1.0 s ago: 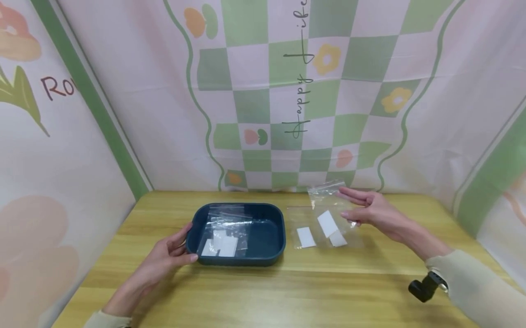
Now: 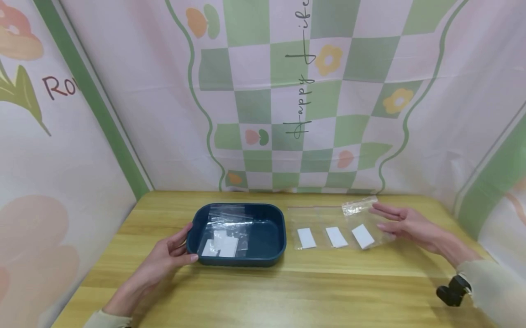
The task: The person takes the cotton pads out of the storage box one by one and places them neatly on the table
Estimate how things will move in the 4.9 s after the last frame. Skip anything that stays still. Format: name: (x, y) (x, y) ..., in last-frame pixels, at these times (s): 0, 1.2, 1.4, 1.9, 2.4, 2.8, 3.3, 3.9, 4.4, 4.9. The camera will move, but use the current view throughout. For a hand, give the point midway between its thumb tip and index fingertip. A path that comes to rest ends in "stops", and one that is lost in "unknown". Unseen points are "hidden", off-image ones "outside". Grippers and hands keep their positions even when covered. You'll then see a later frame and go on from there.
right hand: (388, 215) (388, 219) (388, 219) (388, 220) (392, 220) (392, 221) (360, 230) (304, 211) (261, 214) (255, 234)

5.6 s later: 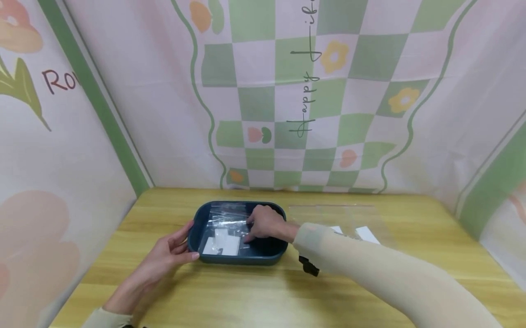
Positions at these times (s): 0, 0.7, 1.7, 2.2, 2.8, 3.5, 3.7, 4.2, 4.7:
clear zip bag with white cotton pad: (233, 233) (235, 234) (231, 231) (227, 229) (229, 228) (253, 223) (265, 222) (293, 242) (319, 265)
right hand: (255, 232) (255, 232) (251, 226) (243, 226) (243, 225) (270, 214) (283, 213) (313, 230) (338, 252)

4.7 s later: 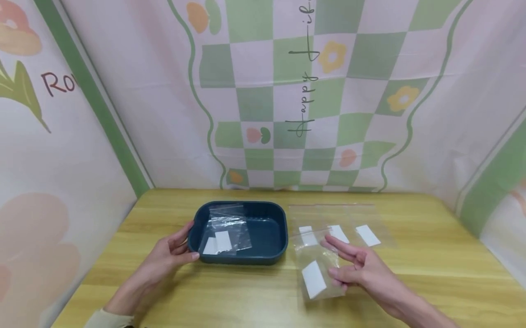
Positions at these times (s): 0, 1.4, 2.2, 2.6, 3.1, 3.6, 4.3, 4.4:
clear zip bag with white cotton pad: (319, 265) (322, 282) (321, 287) stops
right hand: (338, 252) (340, 270) (346, 273) (336, 261) (276, 222) (254, 232) stops

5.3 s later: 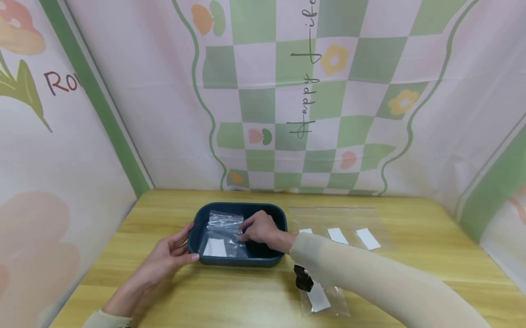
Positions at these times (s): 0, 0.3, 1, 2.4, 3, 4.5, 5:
clear zip bag with white cotton pad: (224, 234) (224, 234) (223, 234) (264, 224) (299, 237) (357, 280) (362, 284)
right hand: (249, 234) (245, 232) (236, 231) (280, 212) (315, 228) (376, 268) (377, 268)

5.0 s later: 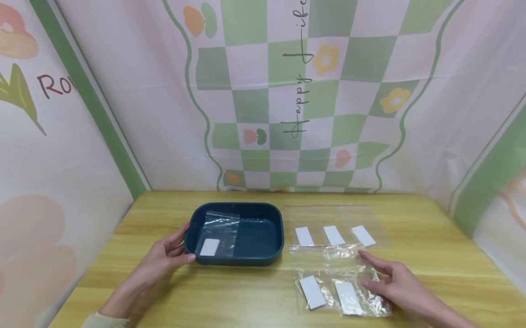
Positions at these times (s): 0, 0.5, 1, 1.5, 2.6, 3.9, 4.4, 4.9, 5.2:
clear zip bag with white cotton pad: (356, 281) (354, 279) (355, 280) (355, 280) (352, 291) stops
right hand: (372, 264) (369, 264) (371, 266) (372, 266) (320, 221) (242, 233) (242, 234) stops

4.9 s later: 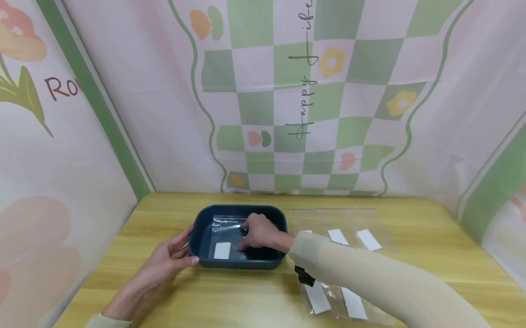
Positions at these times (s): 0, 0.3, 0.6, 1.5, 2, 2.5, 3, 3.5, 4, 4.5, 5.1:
clear zip bag with white cotton pad: (229, 238) (230, 237) (232, 236) (228, 233) (232, 231) (243, 222) (267, 220) (296, 230) (346, 253) (391, 281) (402, 290)
right hand: (250, 238) (249, 238) (251, 232) (244, 226) (247, 220) (259, 207) (286, 205) (314, 216) (365, 238) (410, 267) (422, 276)

